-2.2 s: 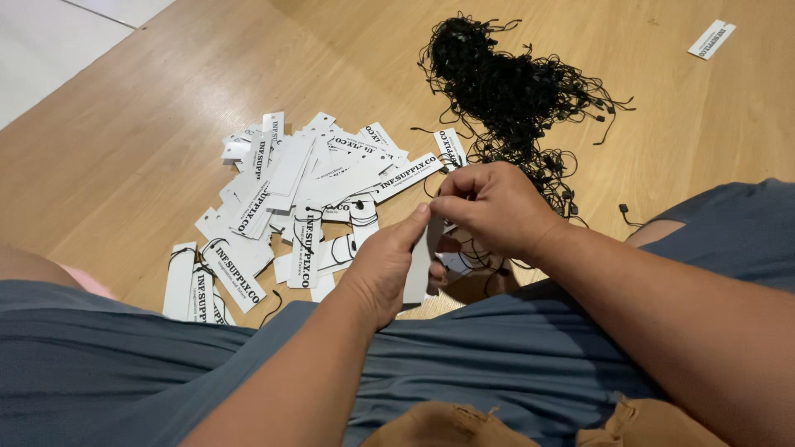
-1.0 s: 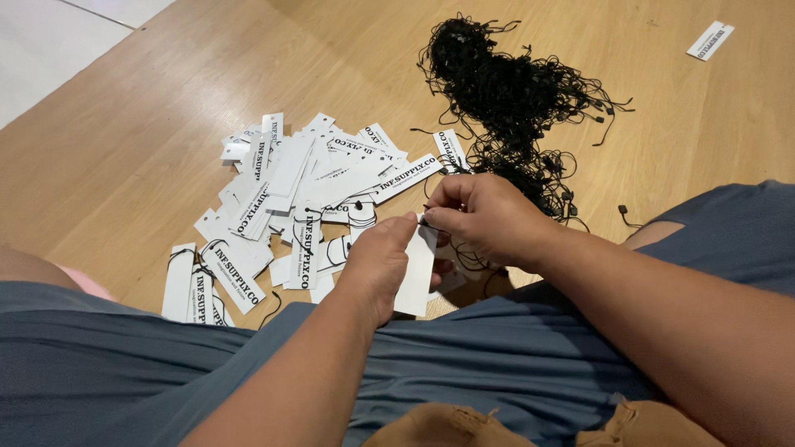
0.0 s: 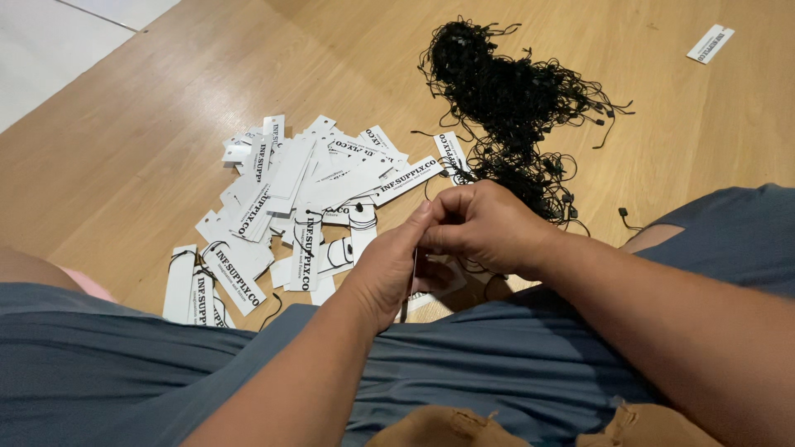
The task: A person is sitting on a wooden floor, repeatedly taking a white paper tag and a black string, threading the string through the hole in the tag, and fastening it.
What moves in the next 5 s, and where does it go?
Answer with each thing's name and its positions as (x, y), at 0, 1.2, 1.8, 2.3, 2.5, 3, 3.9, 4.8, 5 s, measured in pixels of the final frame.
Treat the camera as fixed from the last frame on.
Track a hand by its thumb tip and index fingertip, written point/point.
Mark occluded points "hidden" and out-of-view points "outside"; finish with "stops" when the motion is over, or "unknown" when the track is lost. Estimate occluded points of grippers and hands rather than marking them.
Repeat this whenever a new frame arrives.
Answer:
white paper tag: (411, 271) (418, 266) (406, 267) (414, 250) (408, 249) (399, 264) (416, 246) (436, 260) (432, 247)
black string with fastener: (427, 201) (422, 231) (407, 226) (431, 214) (426, 210) (429, 212) stops
left hand: (428, 202)/(460, 225) (418, 217)/(426, 223) (433, 214)/(421, 212) (416, 211)/(422, 220) (399, 209)/(409, 220) (418, 203)/(418, 213) (414, 215)/(419, 227) (446, 216)/(454, 241) (437, 218)/(445, 234)
right hand: (416, 241)/(424, 237) (429, 238)/(429, 228) (427, 235)/(431, 224) (451, 204)/(459, 199) (452, 203)/(459, 198) (441, 219)/(444, 222) (443, 225)/(453, 232) (439, 228)/(448, 229) (432, 231)/(444, 231)

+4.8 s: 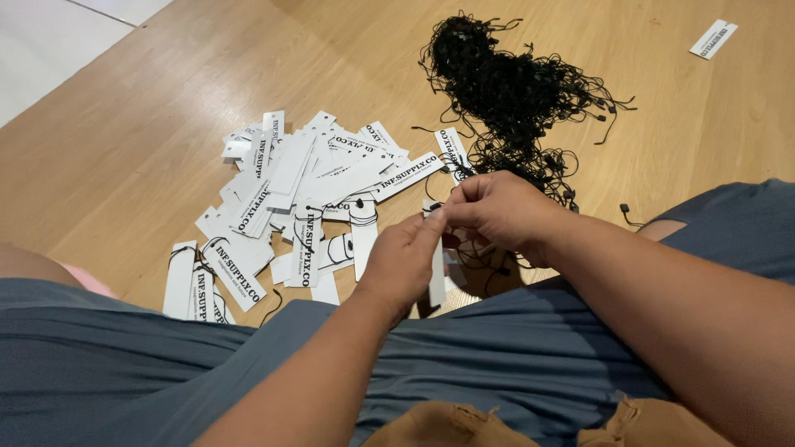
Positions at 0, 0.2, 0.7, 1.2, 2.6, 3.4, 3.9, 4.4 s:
white paper tag: (436, 256) (432, 243) (374, 204) hidden hidden hidden hidden hidden
black string with fastener: (436, 206) (431, 210) (379, 203) hidden hidden hidden hidden hidden
black string with fastener: hidden hidden hidden hidden hidden (465, 187) (445, 195) (435, 215)
left hand: (446, 212)/(454, 237) (438, 214)/(446, 230) (375, 213)/(373, 203) (437, 240)/(437, 207) (426, 208)/(421, 229) (409, 245)/(397, 229) (413, 244)/(395, 232) (394, 224)/(392, 215)
right hand: (439, 225)/(448, 225) (432, 227)/(444, 228) (471, 241)/(467, 241) (470, 235)/(476, 242) (444, 214)/(412, 181) (468, 174)/(468, 178) (454, 198)/(456, 202) (449, 205)/(452, 209)

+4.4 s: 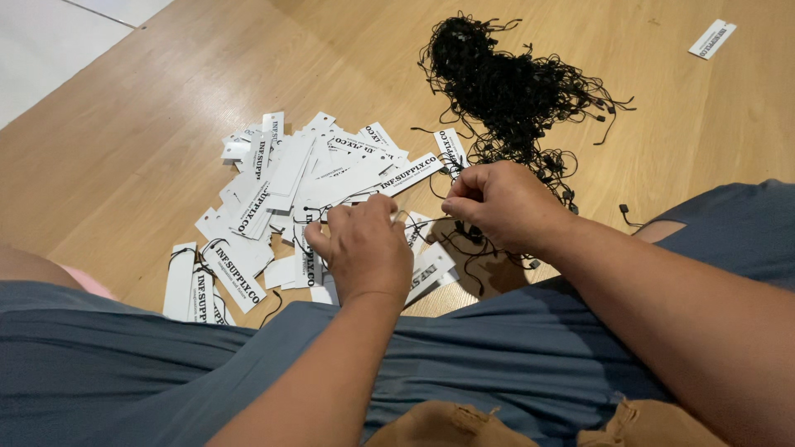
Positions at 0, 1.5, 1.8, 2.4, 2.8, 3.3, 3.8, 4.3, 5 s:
white paper tag: hidden (436, 182) (435, 207) (417, 252) (408, 256) (398, 224) (410, 206) (455, 266) (447, 266)
black string with fastener: (435, 216) (468, 187) (445, 212) (429, 224) (425, 227) (424, 240) (421, 232) (420, 232) (431, 212)
left hand: (394, 224)/(391, 216) (423, 214)/(405, 185) (444, 215)/(435, 184) (414, 207)/(437, 221) (422, 211)/(431, 216) (429, 215)/(426, 214) (428, 216)/(423, 210) (412, 217)/(403, 202) (434, 232)/(425, 207)
right hand: (448, 206)/(452, 209) (466, 170)/(470, 174) (438, 194)/(443, 203) (428, 209)/(431, 209) (425, 208)/(433, 208) (425, 222)/(428, 218) (422, 215)/(427, 220) (426, 239)/(423, 216) (435, 205)/(437, 208)

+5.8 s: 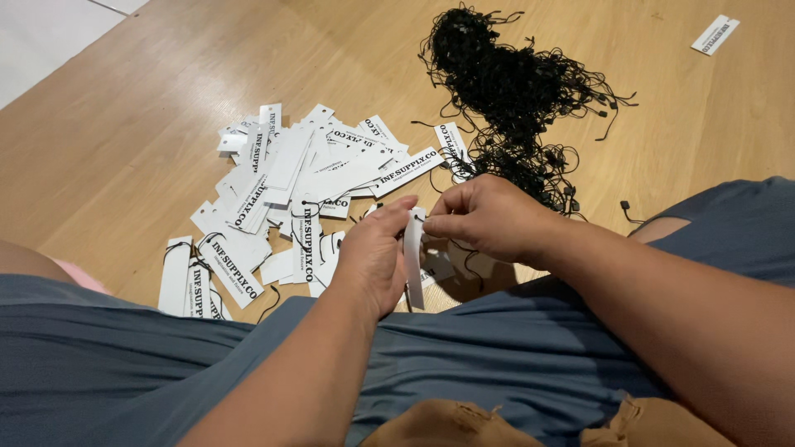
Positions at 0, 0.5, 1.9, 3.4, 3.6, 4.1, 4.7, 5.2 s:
white paper tag: (414, 258) (435, 261) (430, 263) (433, 260) (423, 250) (447, 267) (414, 257) (418, 267)
left hand: (410, 212)/(410, 195) (414, 209)/(419, 199) (424, 209)/(434, 202) (408, 206)/(418, 189) (424, 198)/(434, 181) (423, 221)/(418, 200) (408, 194)/(431, 186) (413, 199)/(415, 180)

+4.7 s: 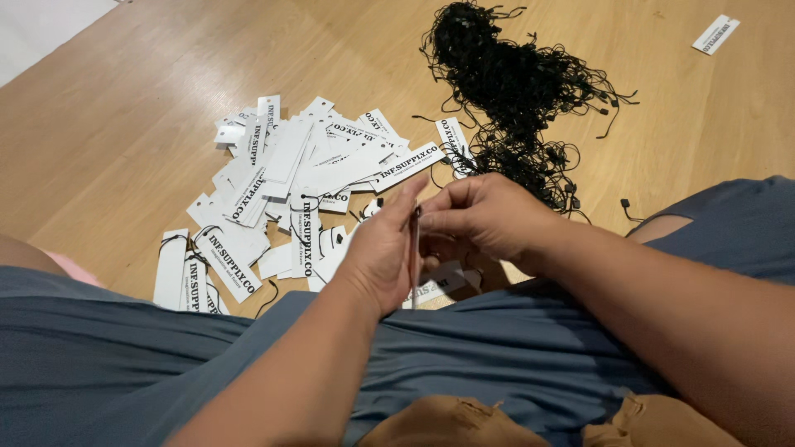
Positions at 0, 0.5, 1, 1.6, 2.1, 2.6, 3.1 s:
white paper tag: (415, 255) (419, 264) (422, 263) (426, 241) (429, 234) (444, 229) (440, 243)
black string with fastener: (419, 214) (417, 223) (421, 225) (427, 192) (419, 190) (431, 179) (422, 212)
left hand: (410, 190)/(433, 183) (414, 195)/(416, 176) (421, 195)/(426, 174) (427, 193)/(424, 203) (424, 194)/(418, 197) (416, 190)/(421, 192) (422, 207)/(426, 212)
right hand: (414, 233)/(421, 233) (416, 229)/(425, 233) (416, 234)/(432, 241) (433, 205)/(442, 209) (429, 202)/(434, 205) (435, 192)/(441, 196) (424, 225)/(429, 225)

